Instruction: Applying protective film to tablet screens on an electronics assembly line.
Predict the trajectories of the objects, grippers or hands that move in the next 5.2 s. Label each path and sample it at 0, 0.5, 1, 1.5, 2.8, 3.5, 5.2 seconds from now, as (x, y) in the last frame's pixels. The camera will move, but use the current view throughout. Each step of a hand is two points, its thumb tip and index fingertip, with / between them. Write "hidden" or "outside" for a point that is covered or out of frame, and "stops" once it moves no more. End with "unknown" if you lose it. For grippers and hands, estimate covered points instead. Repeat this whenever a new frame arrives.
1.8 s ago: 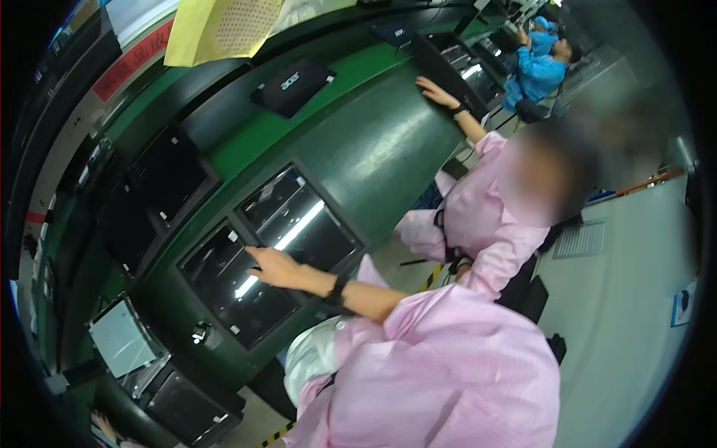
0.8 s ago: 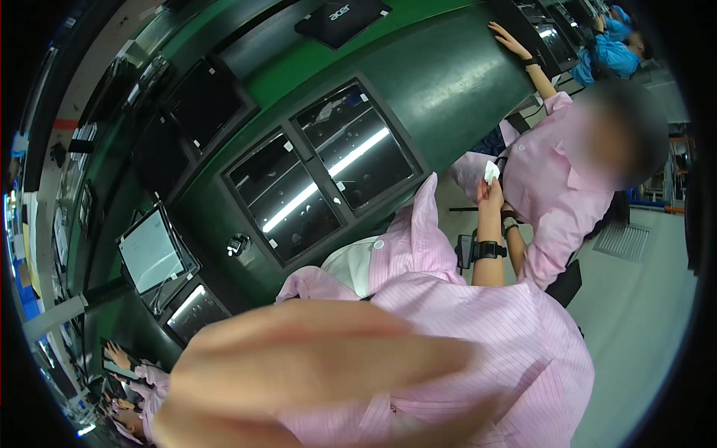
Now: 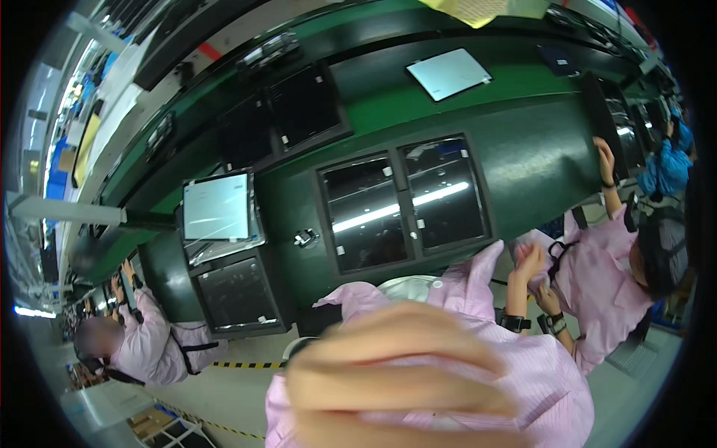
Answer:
grey tablet with clear film: (364, 214) (364, 214) (364, 214) (364, 214) (364, 214) (385, 169) (399, 192)
tablet with lit screen: (449, 74) (449, 74) (441, 76) (442, 63) (215, 204) stops
left hand: (466, 445)/(488, 423) (394, 263)/(393, 238) (362, 272)/(352, 260) (354, 242)/(350, 233) (226, 232)/(239, 248) (350, 266)/(371, 263) (379, 309)/(330, 256)
right hand: (533, 246)/(531, 243) (394, 216)/(402, 189) (415, 102)/(435, 75) (460, 78)/(447, 62) (399, 190)/(423, 179) (416, 143)/(411, 142) (429, 156)/(410, 158)

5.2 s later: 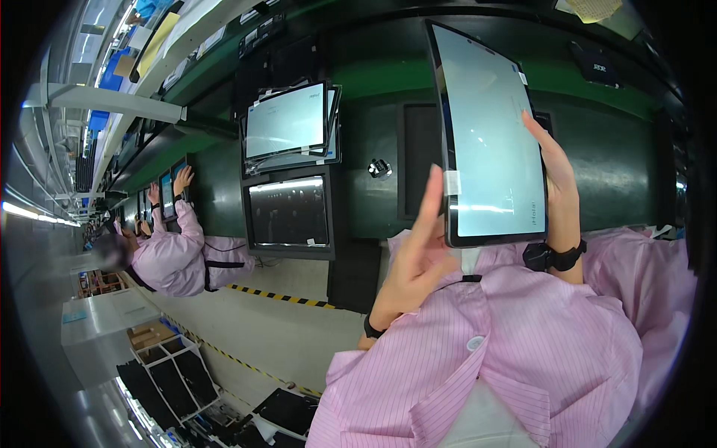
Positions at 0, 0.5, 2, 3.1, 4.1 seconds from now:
grey tablet with clear film: (491, 140) (491, 140) (474, 161) (538, 169) (468, 149)
left hand: (460, 243)/(431, 173) (438, 241)/(422, 174) (359, 121)/(380, 134) (422, 136)/(449, 171) (435, 142)/(455, 77)
right hand: (524, 115)/(506, 113) (535, 113)/(520, 106) (519, 159)/(514, 143) (473, 63)/(497, 115) (513, 64)/(505, 102)

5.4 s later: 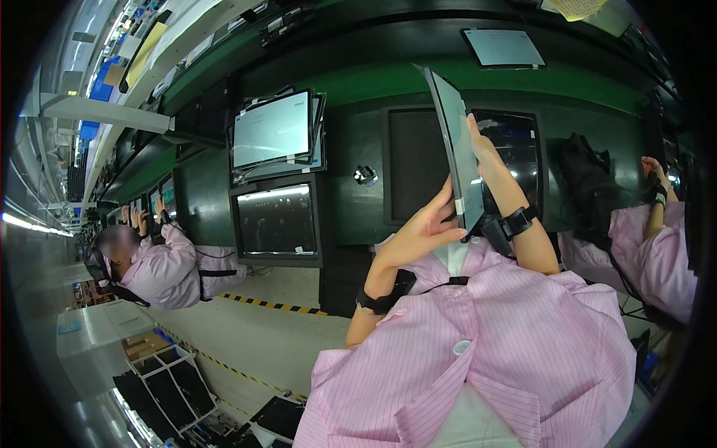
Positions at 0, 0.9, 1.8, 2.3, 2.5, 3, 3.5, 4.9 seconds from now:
grey tablet with clear film: (458, 151) (452, 150) (431, 172) (431, 172) (431, 172) (431, 172) (431, 172) (442, 152)
tablet with lit screen: (504, 48) (504, 48) (461, 36) (416, 36) (305, 132) (268, 228) (278, 215) (276, 215)
left hand: (463, 235)/(456, 171) (441, 224)/(439, 174) (416, 217)/(399, 201) (399, 180)/(393, 162) (369, 184)/(364, 162) (249, 245)/(259, 236) (268, 232)/(251, 241) (401, 231)/(426, 214)
right hand: (471, 116)/(457, 136) (472, 123)/(464, 146) (473, 80)/(465, 52) (467, 61)/(447, 44) (398, 148)/(365, 128) (465, 152)/(471, 143) (519, 165)/(536, 160) (481, 139)/(463, 140)

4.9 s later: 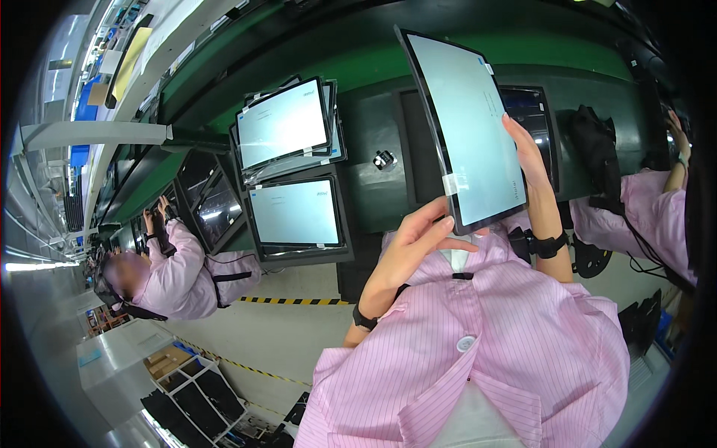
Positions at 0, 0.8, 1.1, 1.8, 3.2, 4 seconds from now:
grey tablet with clear film: (470, 132) (456, 144) (436, 139) stops
grey tablet with clear film, dark screen: (529, 129) (529, 129) (529, 129) (530, 127) (504, 118) (502, 110)
left hand: (452, 217)/(470, 197) (412, 186)/(420, 183) (452, 171)/(452, 166) (509, 149)/(497, 159) (486, 210)/(460, 138) (452, 185)/(445, 138)
right hand: (505, 117)/(486, 118) (484, 133)/(488, 133) (497, 137)/(501, 136) (554, 118)/(548, 127) (536, 98)/(519, 102) (539, 90)/(527, 102)

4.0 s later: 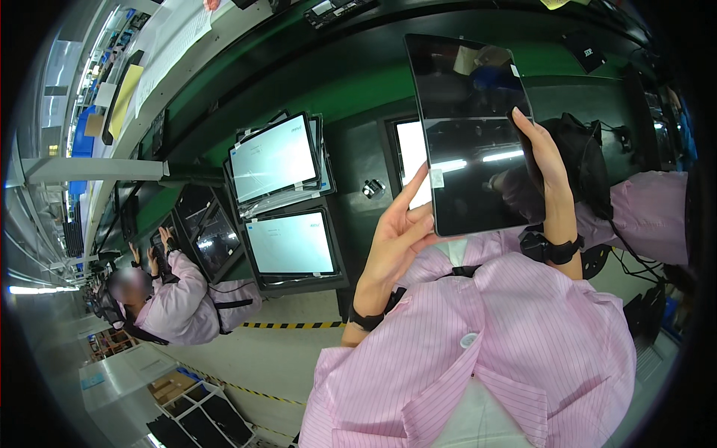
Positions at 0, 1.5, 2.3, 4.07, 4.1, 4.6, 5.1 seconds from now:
grey tablet with clear film, dark screen: (477, 137) (448, 161) (534, 165) (421, 120) (414, 120) (358, 129) (428, 175)
left hand: (430, 217)/(422, 171) (328, 99)/(357, 124) (397, 150)/(404, 177) (252, 118)/(310, 77) (247, 114)/(306, 89) (210, 119)/(253, 127) (267, 61)/(333, 99)
right hand: (515, 110)/(504, 123) (507, 130)/(499, 156) (459, 84)/(485, 147) (449, 33)/(465, 76) (433, 41)/(455, 78) (500, 171)/(506, 157) (475, 87)/(475, 99)

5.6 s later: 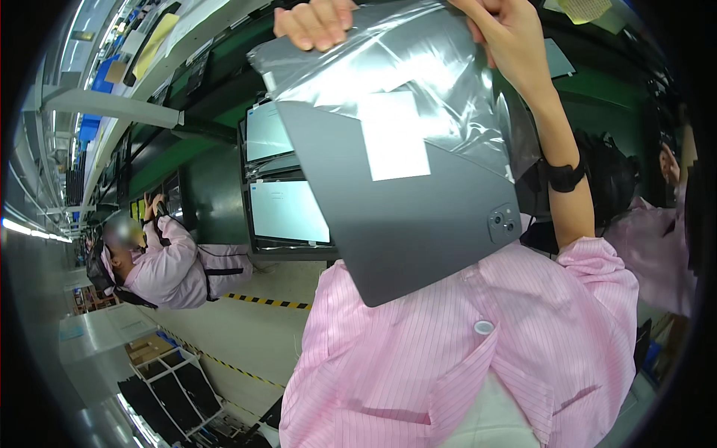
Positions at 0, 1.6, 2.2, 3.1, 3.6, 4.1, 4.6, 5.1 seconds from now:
grey tablet with clear film: (447, 165) (447, 165) (447, 165) (447, 165) (447, 165) (447, 165) (447, 165) (452, 42)
grey tablet with clear film, dark screen: (394, 151) (419, 110) (493, 160) (518, 169) (521, 165) (521, 165) (521, 165) (523, 74)
tablet with lit screen: (558, 58) (558, 58) (558, 58) (558, 58) (558, 58) (558, 58) (501, 2) (445, 122)
black two-slot foam tray: (481, 171) (481, 171) (481, 171) (481, 171) (481, 171) (481, 171) (481, 171) (495, 73)
left hand: (284, 46)/(304, 47) (324, 104)/(335, 91) (400, 152)/(435, 174) (373, 174)/(376, 168) (380, 176)/(389, 170) (434, 77)/(428, 80) (450, 55)/(434, 62) (427, 154)/(413, 150)
right hand: outside/(460, 1) (530, 125)/(505, 114) (580, 99)/(567, 105) (533, 120)/(544, 117) (559, 162)/(559, 161) (475, 231)/(468, 222) (484, 237)/(478, 225) (498, 114)/(498, 106)

